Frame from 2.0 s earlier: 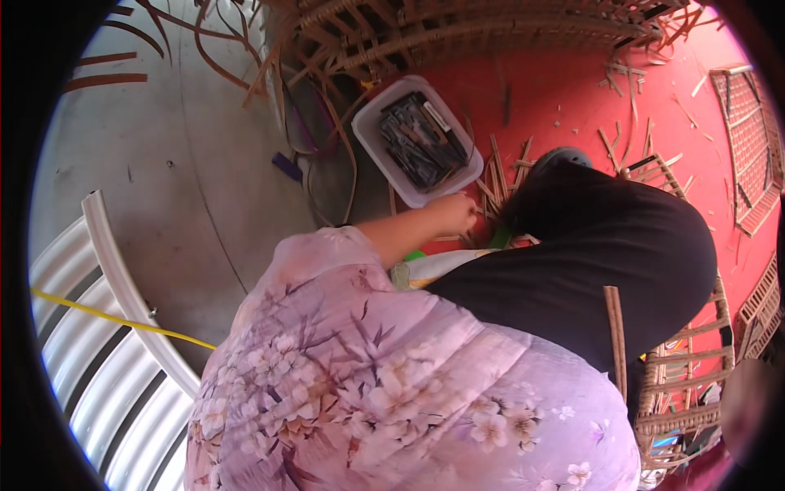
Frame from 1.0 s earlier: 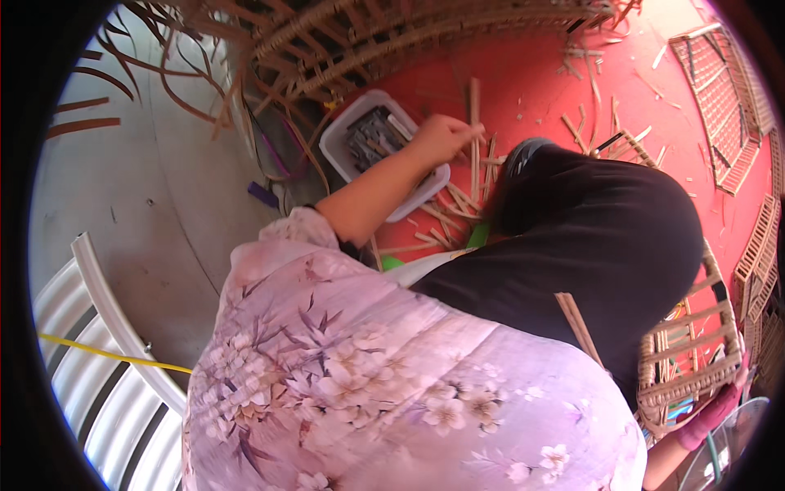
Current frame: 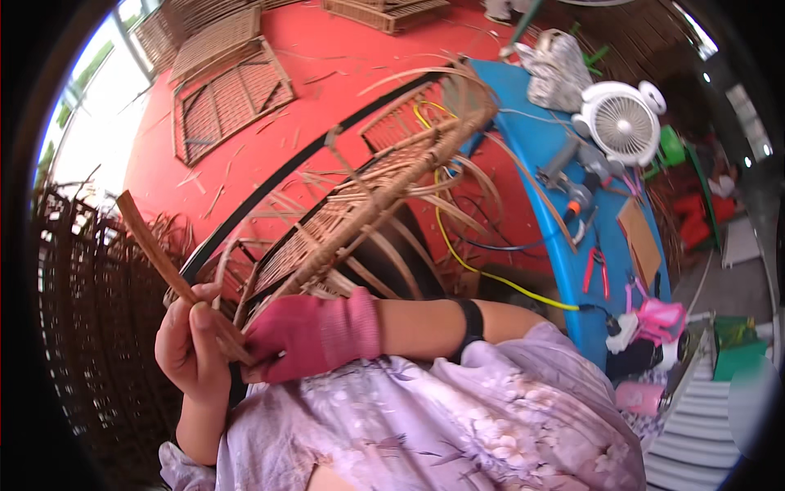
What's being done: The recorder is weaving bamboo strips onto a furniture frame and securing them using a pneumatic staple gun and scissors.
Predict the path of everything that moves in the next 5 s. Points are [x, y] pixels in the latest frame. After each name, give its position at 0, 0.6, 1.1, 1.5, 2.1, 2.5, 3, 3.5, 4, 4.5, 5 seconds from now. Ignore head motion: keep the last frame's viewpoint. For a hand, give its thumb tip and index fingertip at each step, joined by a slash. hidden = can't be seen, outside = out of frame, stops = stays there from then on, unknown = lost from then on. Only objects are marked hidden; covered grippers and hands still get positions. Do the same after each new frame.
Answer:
woven furniture frame with black rails: [343, 209] [365, 206] [365, 194] [353, 200] [225, 277] [218, 287] [212, 301] [215, 309] [215, 309] [221, 310] [223, 287]
short flat bamboo strip: [184, 282] [140, 265] [108, 268] [104, 294] [121, 285] [128, 239] [128, 226] [140, 222] [137, 217] [135, 217] [149, 255]
grey pneumatic staple gun: [579, 172] [579, 172] [579, 172] [579, 172] [580, 171] [580, 170] [251, 156] [139, 294] [153, 303] [169, 306] [406, 158]
left hand: [192, 312]/[204, 289] [171, 282]/[183, 265] [136, 285]/[145, 266] [128, 308]/[140, 282] [143, 297]/[152, 284] [160, 274]/[165, 263] [160, 266]/[169, 257] [167, 263]/[175, 254] [169, 264]/[175, 252] [167, 262]/[175, 247] [188, 293]/[169, 276]
right hand: [267, 374]/[262, 358] [468, 243]/[457, 246] [555, 224]/[554, 235] [607, 186]/[600, 191] [587, 154]/[577, 161] [604, 137]/[591, 143] [457, 69]/[429, 60] [259, 261]/[248, 225] [274, 284]/[235, 252] [274, 277]/[240, 261] [509, 130]/[499, 118]

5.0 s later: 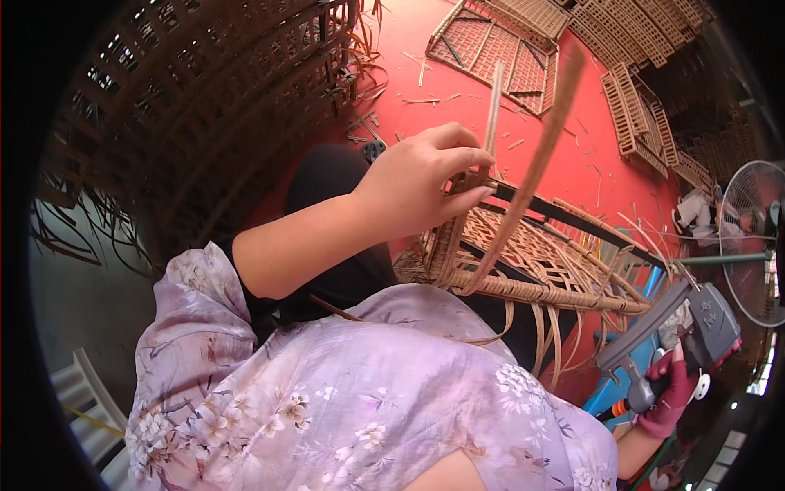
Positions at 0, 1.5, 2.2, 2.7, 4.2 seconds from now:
woven furniture frame with black rails: [540, 252] [551, 262] [555, 256] [517, 240] [510, 247]
short flat bamboo strip: [493, 123] [484, 177] [488, 221] [500, 235] [498, 199]
left hand: [478, 194]/[488, 164] [482, 188]/[484, 181] [481, 208]/[489, 195] [483, 214]/[488, 205] [484, 244]/[487, 200]
right hand: [679, 351]/[677, 338] [629, 327]/[625, 320] [472, 231]/[474, 246] [511, 243]/[514, 288] [517, 138]/[495, 128]

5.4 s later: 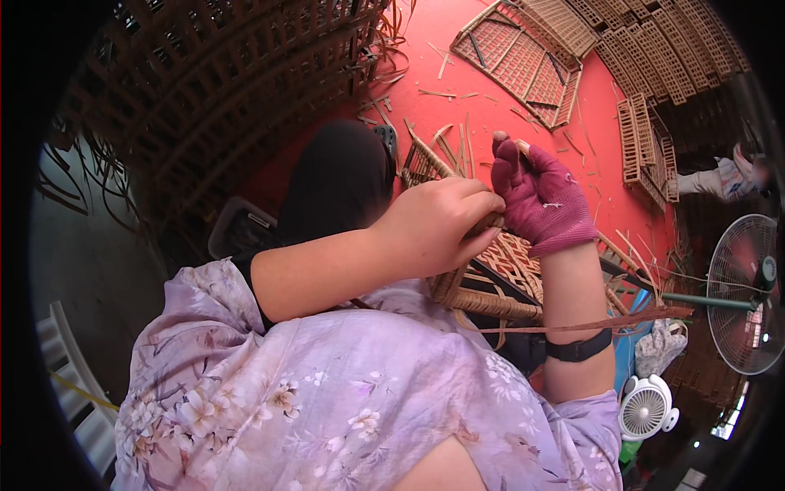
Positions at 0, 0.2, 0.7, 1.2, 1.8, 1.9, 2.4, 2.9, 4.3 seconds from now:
woven furniture frame with black rails: [521, 264] [520, 262] [556, 280] [555, 283] [556, 272] [555, 273] [559, 278] [558, 280] [540, 266]
short flat bamboo strip: [505, 196] [498, 174] [486, 222] [480, 233] [485, 246] [486, 243] [487, 240] [483, 246] [510, 213]
left hand: [490, 232]/[498, 209] [488, 232]/[499, 210] [478, 231]/[487, 208] [484, 242]/[495, 225] [503, 216]/[501, 220] [505, 216]/[501, 219] [502, 217]/[493, 214] [502, 221]/[486, 220] [491, 245]/[499, 213]
right hand: [529, 143]/[509, 138] [571, 159]/[530, 151] [473, 246]/[472, 216] [460, 246]/[448, 240] [474, 245]/[460, 256] [474, 246]/[459, 255] [477, 244]/[465, 265] [460, 274]/[460, 265] [510, 187]/[515, 209]

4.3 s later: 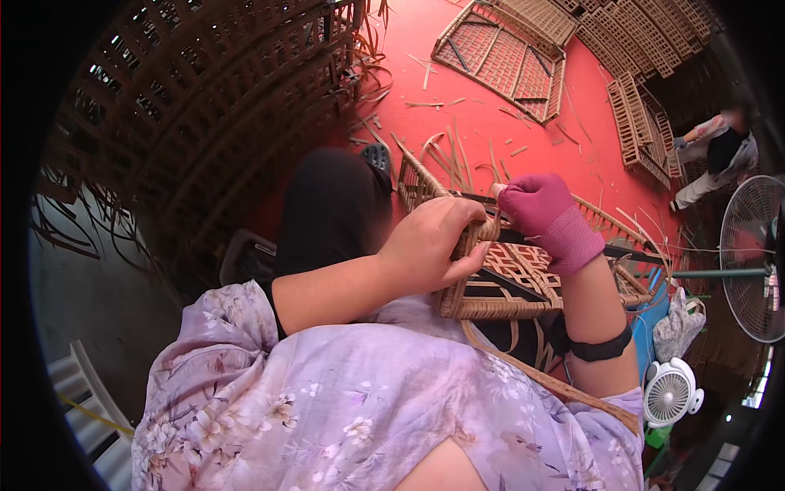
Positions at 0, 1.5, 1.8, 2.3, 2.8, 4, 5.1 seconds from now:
woven furniture frame with black rails: [530, 264] [563, 276] [566, 275] [549, 267] [553, 273] [543, 279] [528, 271]
short flat bamboo strip: [494, 215] [483, 242] [467, 216] [470, 180] [472, 142] [497, 185] [495, 188]
metal scissors: hidden hidden hidden [600, 443] [600, 443] [670, 424] [527, 302]
left hand: [479, 249]/[481, 217] [477, 256]/[493, 221] [456, 258]/[472, 194] [430, 210]/[445, 177] [433, 209]/[451, 184] [484, 220]/[487, 207] [442, 249]/[440, 259]
right hand: [491, 189]/[501, 210] [489, 252]/[472, 260] [497, 282]/[491, 294] [590, 348]/[584, 339] [597, 443]/[588, 449] [659, 440]/[663, 435] [539, 327]/[544, 295]

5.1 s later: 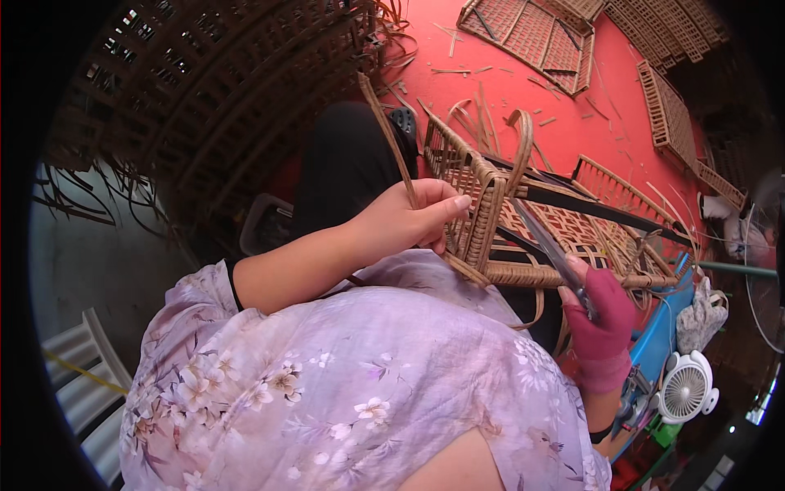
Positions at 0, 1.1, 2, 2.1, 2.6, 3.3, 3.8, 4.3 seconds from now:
woven furniture frame with black rails: [558, 231] [564, 236] [561, 226] [564, 223] [574, 237] [557, 235] [548, 221] [563, 219]
short flat bamboo strip: [524, 141] [522, 139] [521, 137] [517, 136] [508, 139] hidden hidden hidden
metal scissors: [558, 258] [556, 243] [539, 226] [536, 223] [516, 219] [570, 259] [613, 402] hidden
left hand: [467, 202]/[465, 214] [486, 171]/[507, 177] [484, 171]/[505, 178] [482, 168]/[503, 175] [481, 180]/[500, 188] [450, 156]/[471, 154] [431, 239]/[460, 176] [423, 213]/[452, 177]
right hand: [567, 295]/[574, 259] [584, 294]/[578, 248] [538, 246]/[554, 240] [539, 239]/[554, 238] [516, 231]/[527, 226] [574, 285]/[584, 279] [629, 403]/[623, 402] [609, 446]/[610, 429]

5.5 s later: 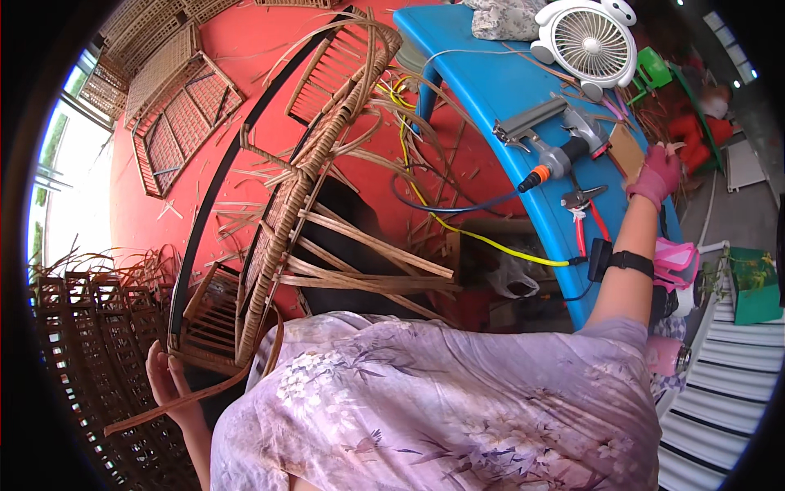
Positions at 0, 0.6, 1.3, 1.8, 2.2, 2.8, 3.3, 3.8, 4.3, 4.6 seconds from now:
woven furniture frame with black rails: [282, 203] [269, 222] [269, 222] [269, 222] [269, 222] [265, 225] [264, 221] [265, 240] [267, 248] [267, 247]
grey pneumatic staple gun: [558, 141] [558, 141] [558, 141] [558, 141] [555, 128] [474, 153] [125, 449] [151, 458] [154, 442] [151, 445]
long curved bamboo strip: [672, 149] [259, 341] [113, 319] [118, 322] [121, 321] [121, 298] [130, 281] [138, 288] [136, 296] [132, 292]
left hand: [168, 359]/[154, 343] [228, 342]/[210, 319] [131, 314]/[138, 307] [138, 321]/[148, 313] [143, 322]/[144, 312] [154, 322]/[146, 303] [162, 317]/[153, 299] [159, 312]/[149, 296] stops
right hand: [654, 142]/[660, 142] [214, 340]/[232, 323] [610, 145]/[602, 139] [600, 127]/[585, 139] [597, 115]/[585, 123] [597, 80]/[589, 82] [390, 112]/[375, 63] [267, 318]/[245, 281] [274, 311]/[234, 270] [279, 318]/[238, 281]

